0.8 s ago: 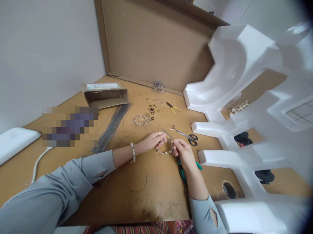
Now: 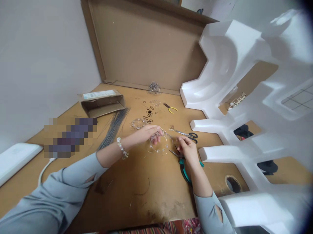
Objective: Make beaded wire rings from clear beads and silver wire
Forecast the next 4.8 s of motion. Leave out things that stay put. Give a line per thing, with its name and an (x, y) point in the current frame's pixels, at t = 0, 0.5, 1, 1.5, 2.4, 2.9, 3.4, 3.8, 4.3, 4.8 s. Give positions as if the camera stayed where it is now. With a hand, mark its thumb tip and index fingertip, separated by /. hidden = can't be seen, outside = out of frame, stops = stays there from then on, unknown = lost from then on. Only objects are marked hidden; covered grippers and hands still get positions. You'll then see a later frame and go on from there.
green-handled pliers: (183, 162) (183, 162) (183, 162) (183, 162) (183, 162) (183, 162) (183, 162) (182, 161) (183, 158) (196, 146)
silver wire ring with clear beads: (158, 143) (154, 163) stops
left hand: (162, 129)/(162, 136) (159, 148)/(157, 154) (154, 129)/(156, 129) (162, 134)/(161, 137) (167, 129)/(163, 130) (169, 129)/(164, 130) (167, 130)/(164, 131) (164, 129)/(163, 131) (163, 132)/(162, 133) (164, 140)/(162, 140)
right hand: (179, 138)/(175, 139) (169, 134)/(169, 134) (167, 135)/(169, 130) (169, 135)/(166, 136) (167, 132)/(167, 131) (170, 131)/(168, 129) (166, 131)/(168, 126) (179, 164)/(181, 149) (189, 166)/(189, 159) (202, 144)/(198, 136)

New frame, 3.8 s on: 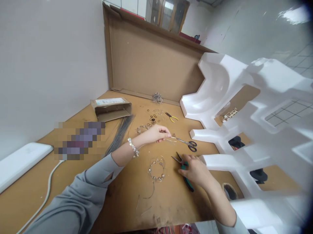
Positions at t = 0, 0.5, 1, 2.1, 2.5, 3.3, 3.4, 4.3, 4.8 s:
green-handled pliers: (184, 166) (185, 164) (199, 151) (198, 152) (204, 152) (197, 150) stops
short piece of thin wire: (172, 138) (172, 140) (174, 142) (177, 148) (176, 143) (175, 142) (174, 143) stops
left hand: (171, 136)/(170, 138) (171, 139)/(169, 139) (172, 145)/(170, 145) (175, 148)/(174, 151) (174, 146)/(172, 149) (175, 141)/(171, 143) stops
right hand: (181, 170)/(183, 156) (190, 173)/(190, 166) (203, 151)/(201, 144) (205, 154)/(200, 150) (212, 156)/(206, 153) (206, 152)/(199, 143) (205, 151)/(198, 143) stops

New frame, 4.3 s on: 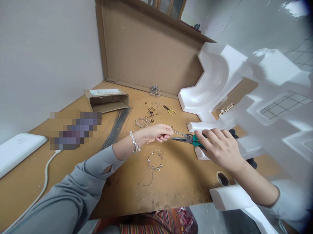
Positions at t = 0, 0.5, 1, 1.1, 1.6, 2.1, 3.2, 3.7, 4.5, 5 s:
green-handled pliers: (194, 140) (194, 140) (195, 142) (195, 144) (189, 154) (182, 155) (183, 144) stops
silver wire ring with clear beads: (155, 160) (155, 160) (155, 160) (155, 160) (155, 160) (155, 160) (155, 159) (156, 154) (156, 143) (156, 145)
short piece of thin wire: (173, 136) (172, 135) (176, 137) (176, 136) (175, 132) (176, 134) (170, 139) (170, 139) (166, 141) (164, 141)
left hand: (174, 134)/(168, 135) (174, 134)/(169, 134) (176, 135)/(173, 139) (175, 133)/(173, 137) (175, 130)/(172, 133) (174, 136)/(172, 140) (159, 147)/(157, 147) (163, 143)/(160, 146) (159, 133)/(157, 136) (159, 133)/(159, 137)
right hand: (202, 141)/(196, 133) (201, 141)/(196, 134) (201, 147)/(195, 142) (200, 148)/(193, 141) (189, 157)/(193, 156) (181, 155)/(183, 150) (171, 138)/(170, 140) (172, 138)/(171, 140) (168, 141)/(167, 143) (166, 142)/(166, 144)

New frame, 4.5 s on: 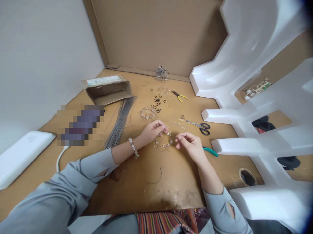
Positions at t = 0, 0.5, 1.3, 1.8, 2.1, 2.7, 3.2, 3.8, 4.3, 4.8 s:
silver wire ring with clear beads: (163, 138) (163, 140) (164, 141) (166, 142) (168, 144) (161, 144) (167, 137) (168, 137) (169, 140) (170, 144)
left hand: (167, 126)/(165, 129) (167, 126)/(167, 131) (168, 129)/(168, 132) (168, 132)/(176, 128) (172, 138)/(176, 138) (167, 129)/(166, 130) (166, 122)/(163, 123) (167, 127)/(165, 127) (168, 131)/(169, 133) (169, 135)/(169, 137)
right hand: (178, 136)/(177, 138) (176, 137)/(175, 138) (175, 137)/(173, 139) (176, 137)/(174, 138) (175, 139)/(173, 140) (162, 146)/(163, 142) (172, 137)/(170, 137) (174, 137)/(172, 133) (176, 136)/(178, 137) (175, 140)/(173, 138)

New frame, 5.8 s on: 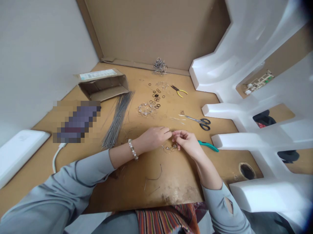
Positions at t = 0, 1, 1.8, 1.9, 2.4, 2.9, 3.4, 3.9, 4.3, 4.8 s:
green-handled pliers: (197, 145) (197, 145) (199, 148) (200, 147) (210, 147) (208, 156) (198, 154) stops
silver wire ring with clear beads: (170, 143) (168, 145) (167, 146) (167, 148) (168, 150) (169, 151) (170, 153) (170, 154) (170, 152) (171, 149)
left hand: (168, 137)/(167, 138) (169, 132)/(169, 134) (168, 133)/(168, 134) (169, 133)/(168, 135) (169, 134)/(169, 136) (171, 136)/(171, 138) (172, 143)/(173, 143) (172, 144)/(173, 144) (171, 144)/(173, 144) (170, 141)/(173, 142)
right hand: (175, 139)/(172, 135) (174, 139)/(171, 138) (201, 154)/(200, 141) (203, 154)/(202, 140) (212, 153)/(204, 145) (213, 161)/(200, 145) (205, 154)/(196, 147) (206, 155)/(202, 155) (207, 157)/(203, 157) (204, 160)/(203, 157)

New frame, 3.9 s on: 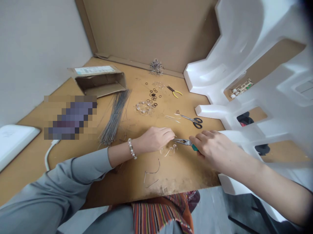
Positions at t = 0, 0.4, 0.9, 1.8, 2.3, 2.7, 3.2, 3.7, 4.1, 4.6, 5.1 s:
green-handled pliers: (194, 146) (194, 147) (195, 148) (197, 135) (178, 129) (178, 130) (180, 131) (178, 130) (178, 131) (178, 132) (177, 133)
silver wire ring with clear beads: (169, 148) (169, 146) (170, 143) (170, 143) (167, 142) (166, 141) (167, 141) (165, 140) stops
left hand: (171, 139)/(171, 139) (170, 139)/(172, 139) (170, 136)/(171, 137) (171, 128)/(170, 131) (169, 132)/(166, 134) (166, 131)/(164, 133) (164, 134)/(163, 135) (166, 131)/(164, 132) (167, 131)/(165, 130) (168, 128)/(166, 129) (169, 126)/(167, 127)
right hand: (201, 147)/(198, 147) (201, 149)/(198, 149) (200, 152)/(198, 149) (187, 140)/(190, 126) (173, 136)/(172, 126) (174, 138)/(172, 127) (174, 136)/(174, 127) (172, 139)/(171, 128) (174, 141)/(171, 129) (176, 143)/(172, 132) (175, 144)/(171, 133)

